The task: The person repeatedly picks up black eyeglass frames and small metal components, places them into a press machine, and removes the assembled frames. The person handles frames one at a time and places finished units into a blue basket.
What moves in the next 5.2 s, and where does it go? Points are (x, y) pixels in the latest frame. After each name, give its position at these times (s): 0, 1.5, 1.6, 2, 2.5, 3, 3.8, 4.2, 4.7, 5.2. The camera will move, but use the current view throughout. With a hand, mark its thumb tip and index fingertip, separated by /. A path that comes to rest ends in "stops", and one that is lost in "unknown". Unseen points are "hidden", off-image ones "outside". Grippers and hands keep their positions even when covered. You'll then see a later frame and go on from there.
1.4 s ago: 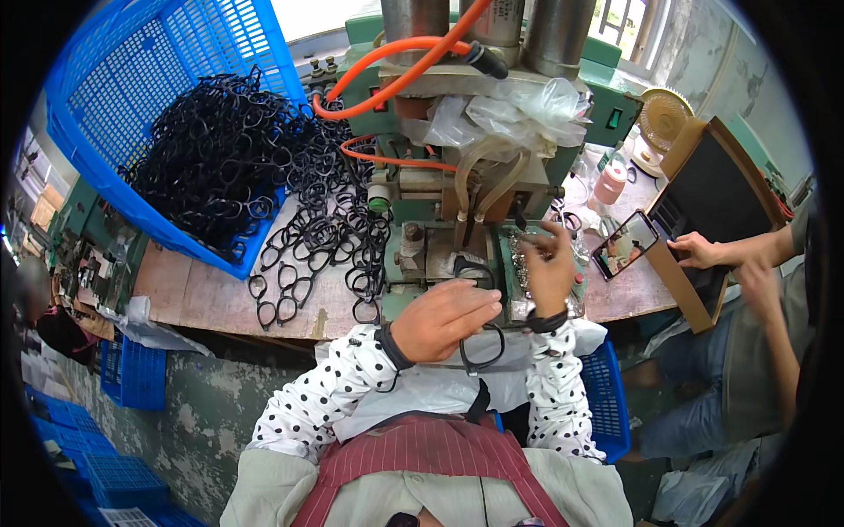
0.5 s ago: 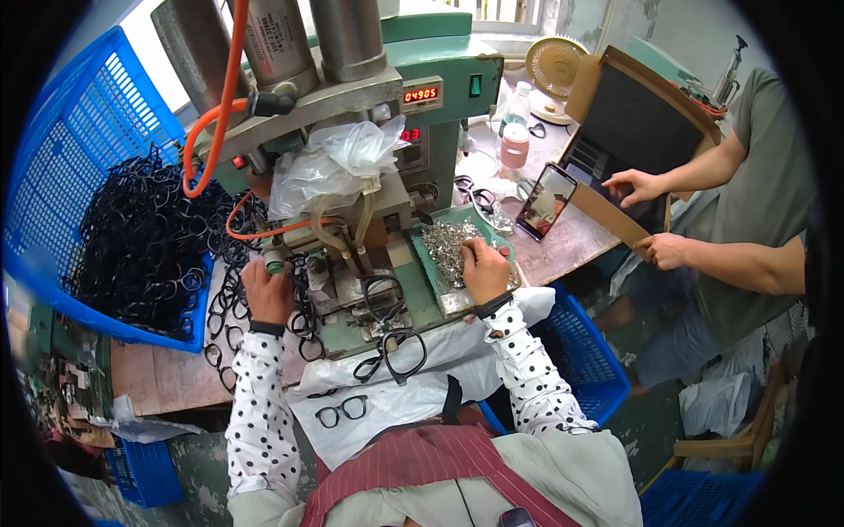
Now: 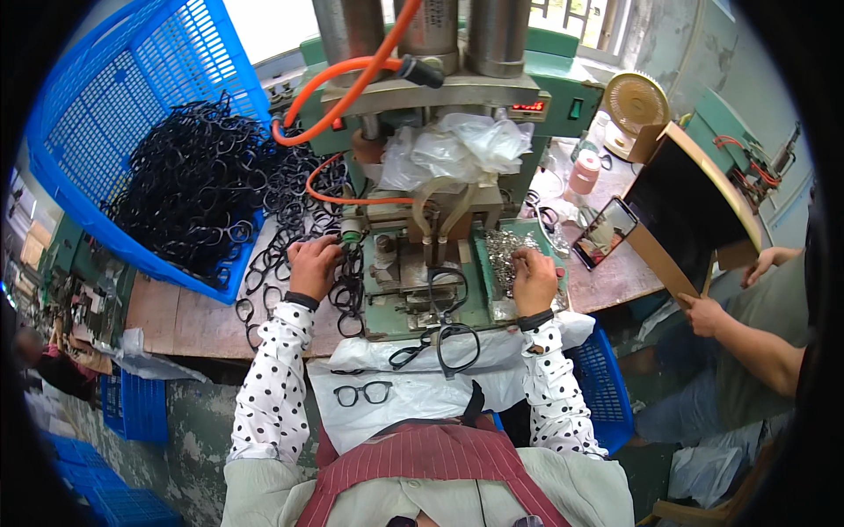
black eyeglass frame: hidden hidden hidden hidden (308, 241) (375, 292) (365, 250) (452, 322) stops
left hand: (333, 261)/(338, 250) (454, 336)/(478, 318) (455, 336)/(480, 318) (338, 220)/(326, 213) (316, 243)/(309, 242) (375, 293)/(372, 275) (369, 263)/(369, 239) (445, 328)/(468, 310) (439, 343)/(460, 319) (308, 244)/(303, 250)
right hand: (520, 259)/(518, 254) (517, 265)/(525, 259) (519, 262)/(526, 258) (527, 263)/(529, 263) (527, 262)/(527, 257) (457, 270)/(459, 253) (436, 260)/(462, 227) (532, 255)/(543, 244) (522, 262)/(525, 259) (530, 262)/(533, 257)

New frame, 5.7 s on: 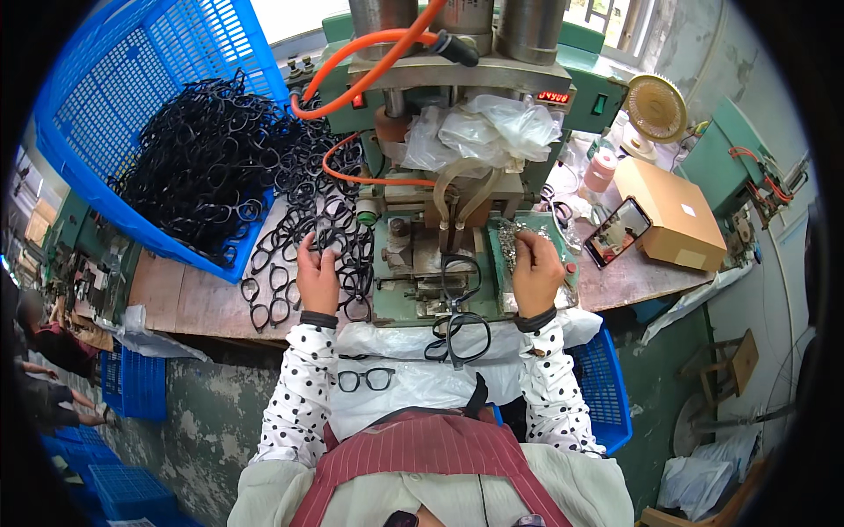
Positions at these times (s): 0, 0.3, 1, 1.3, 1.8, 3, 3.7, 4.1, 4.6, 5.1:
black eyeglass frame: (324, 238) (358, 261) (442, 299) (467, 310) (471, 308) (467, 310) (467, 310) hidden hidden hidden
black eyeglass frame: hidden hidden hidden hidden hidden (354, 250) (455, 312) (445, 312) stops
left hand: (327, 251)/(314, 234) (353, 261)/(353, 243) (429, 305)/(448, 286) (454, 316)/(480, 300) (463, 333)/(480, 309) (355, 255)/(350, 247) (456, 317)/(482, 303) (462, 321)/(484, 303) (328, 234)/(333, 230) (306, 227)/(312, 229)
right hand: (522, 244)/(519, 236) (471, 251)/(475, 240) (457, 245)/(471, 231) (544, 252)/(553, 246) (533, 260)/(537, 256) (472, 260)/(473, 245) (538, 249)/(551, 234) (534, 256)/(541, 254) (546, 254)/(548, 251) (523, 248)/(522, 241)

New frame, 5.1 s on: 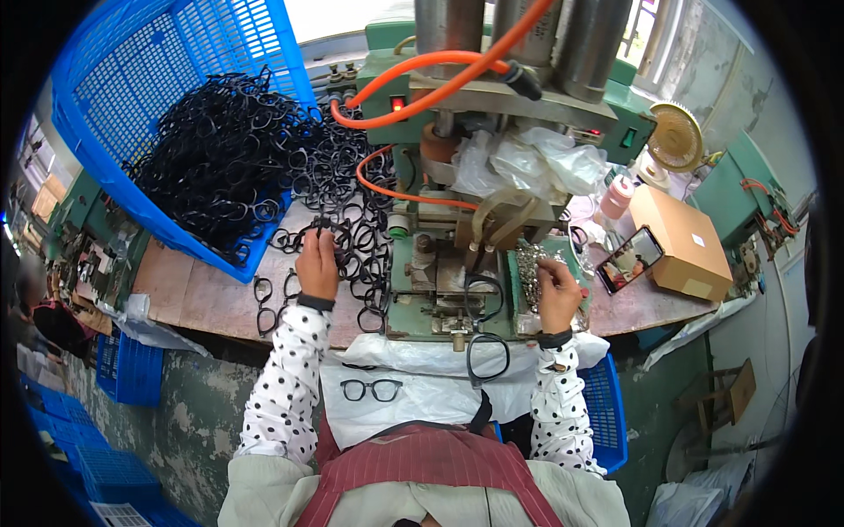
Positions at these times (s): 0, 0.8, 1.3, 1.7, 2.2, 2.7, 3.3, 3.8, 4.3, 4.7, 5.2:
black eyeglass frame: (322, 231) (450, 307) (489, 328) (475, 382) stops
black eyeglass frame: hidden hidden hidden hidden hidden (367, 259) (480, 325) (486, 328) (424, 396) stops
black eyeglass frame: hidden hidden hidden hidden hidden hidden hidden hidden hidden (351, 244) (449, 285)
left hand: (327, 234)/(332, 236) (458, 334)/(473, 318) (481, 341)/(504, 324) (402, 287)/(406, 269) (316, 259)/(319, 250) (365, 259)/(366, 242) (466, 339)/(492, 326) (476, 339)/(504, 324) (372, 237)/(368, 229) (367, 253)/(355, 251) (460, 322)/(478, 303)
right hand: (540, 271)/(540, 264) (474, 269)/(499, 239) (541, 284)/(549, 280) (562, 276)/(563, 271) (559, 280)/(556, 271) (491, 279)/(500, 262) (488, 264)/(509, 235) (553, 289)/(560, 288) (558, 278)/(561, 276) (555, 281)/(556, 274) (496, 278)/(499, 261)

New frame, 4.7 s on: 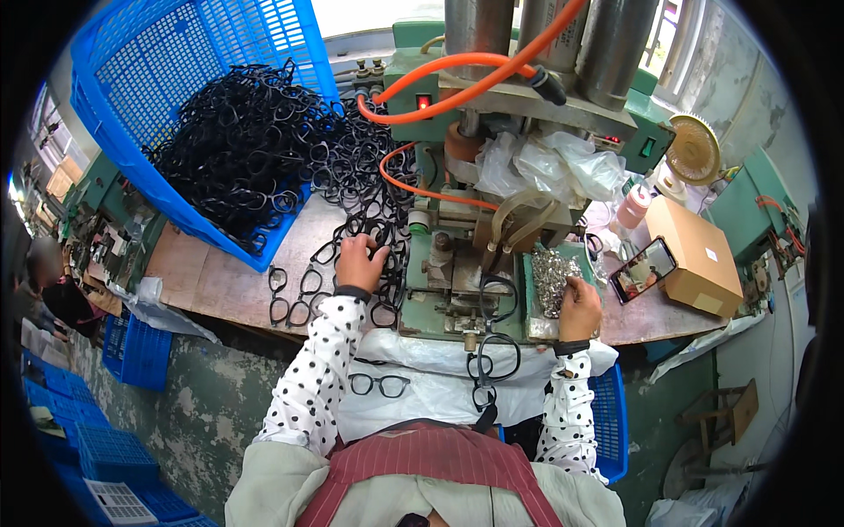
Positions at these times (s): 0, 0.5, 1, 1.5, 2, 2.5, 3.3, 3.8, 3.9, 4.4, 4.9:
black eyeglass frame: (367, 240) (463, 284) (477, 307) (395, 208) (406, 210) (497, 327) (495, 327) (495, 327) (495, 327) (495, 327) hidden
black eyeglass frame: hidden hidden hidden hidden hidden hidden hidden (356, 231) (354, 233) (413, 270) (423, 218)
left hand: (383, 249)/(370, 246) (472, 321)/(492, 303) (483, 352)/(511, 340) (404, 216)/(417, 206) (410, 218)/(421, 204) (486, 338)/(519, 322) (392, 258)/(400, 245) (369, 240)/(369, 237) (360, 246)/(360, 245) (418, 269)/(413, 255) (417, 227)/(414, 219)
right hand: (568, 286)/(569, 280) (510, 280)/(514, 263) (489, 266)/(516, 238) (489, 273)/(510, 248) (487, 269)/(516, 241) (574, 275)/(585, 266) (569, 285)/(573, 281) (561, 287)/(562, 280) (561, 285)/(562, 279) (515, 273)/(517, 263) (485, 273)/(505, 258)

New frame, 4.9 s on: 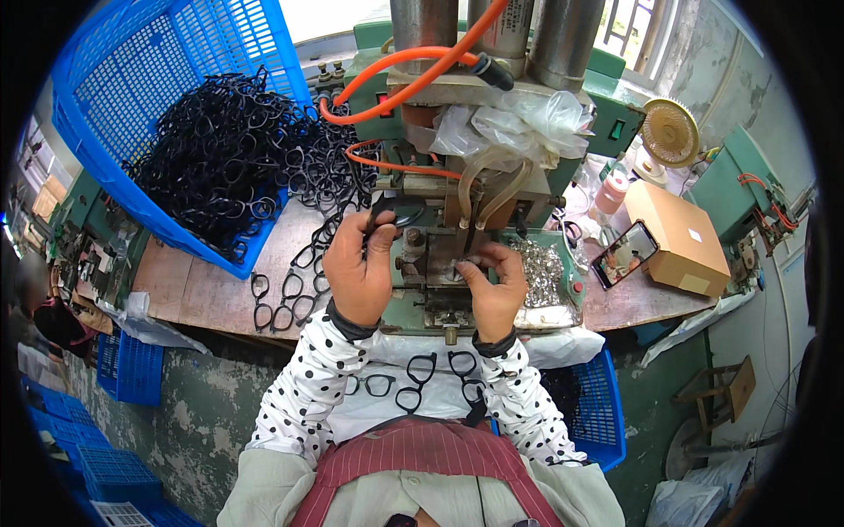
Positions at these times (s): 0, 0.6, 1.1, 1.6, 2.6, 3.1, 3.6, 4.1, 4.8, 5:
black eyeglass frame: (393, 215) (476, 321) (478, 319) (475, 320) (475, 320) (475, 320) hidden hidden hidden hidden
black eyeglass frame: hidden hidden hidden hidden (321, 241) (461, 320) (476, 321) stops
black eyeglass frame: hidden hidden hidden hidden hidden (332, 277) (332, 277) (332, 277) (298, 267) (312, 245)
left hand: (387, 223)/(385, 216) (464, 332)/(492, 317) (469, 334)/(495, 316) (309, 231)/(308, 246) (319, 246)/(316, 242) (442, 322)/(465, 309) (463, 332)/(493, 313) (347, 296)/(348, 285) (299, 268)/(295, 266) (311, 251)/(298, 230)
right hand: (461, 265)/(480, 250) (530, 247)/(546, 235) (543, 271)/(548, 272) (552, 272)/(553, 265) (470, 272)/(487, 251) (492, 256)/(513, 231) (543, 282)/(550, 277) (554, 274)/(556, 273) (524, 268)/(524, 262) (496, 272)/(494, 259)

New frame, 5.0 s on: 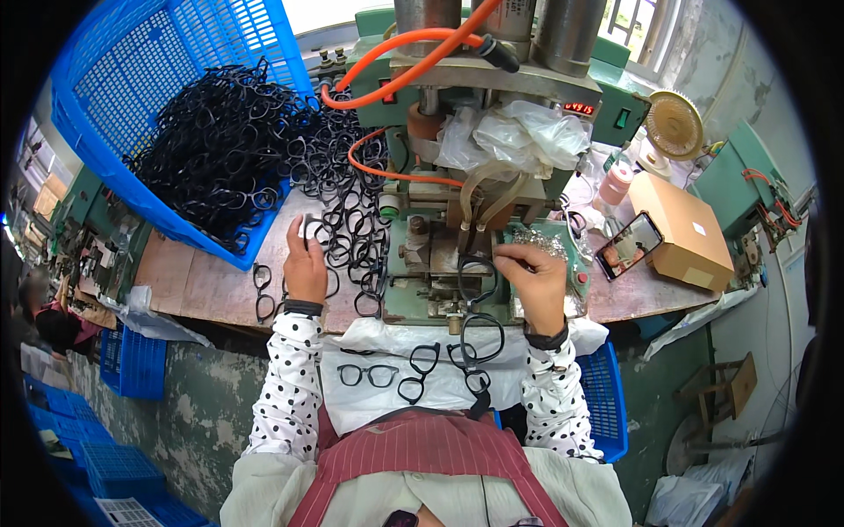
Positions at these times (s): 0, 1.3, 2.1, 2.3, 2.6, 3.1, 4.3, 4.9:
black eyeglass frame: (314, 235) (481, 309) (480, 310) (480, 310) (480, 310) (480, 310) hidden hidden
black eyeglass frame: hidden hidden (344, 228) (344, 220) (344, 222) (460, 306) (481, 316) (481, 316)
black eyeglass frame: hidden hidden hidden hidden hidden hidden (377, 250) (364, 235)
left hand: (313, 241)/(300, 220) (473, 323)/(494, 306) (363, 245)/(368, 241) (355, 227)/(352, 225) (347, 227)/(345, 225) (464, 324)/(479, 306) (388, 256)/(378, 258) (364, 244)/(362, 235)
right hand: (501, 261)/(498, 249) (547, 261)/(549, 258) (541, 258)/(543, 250) (522, 256)/(521, 245) (480, 261)/(493, 238) (476, 249)/(496, 217) (556, 264)/(557, 264) (532, 251)/(531, 245)

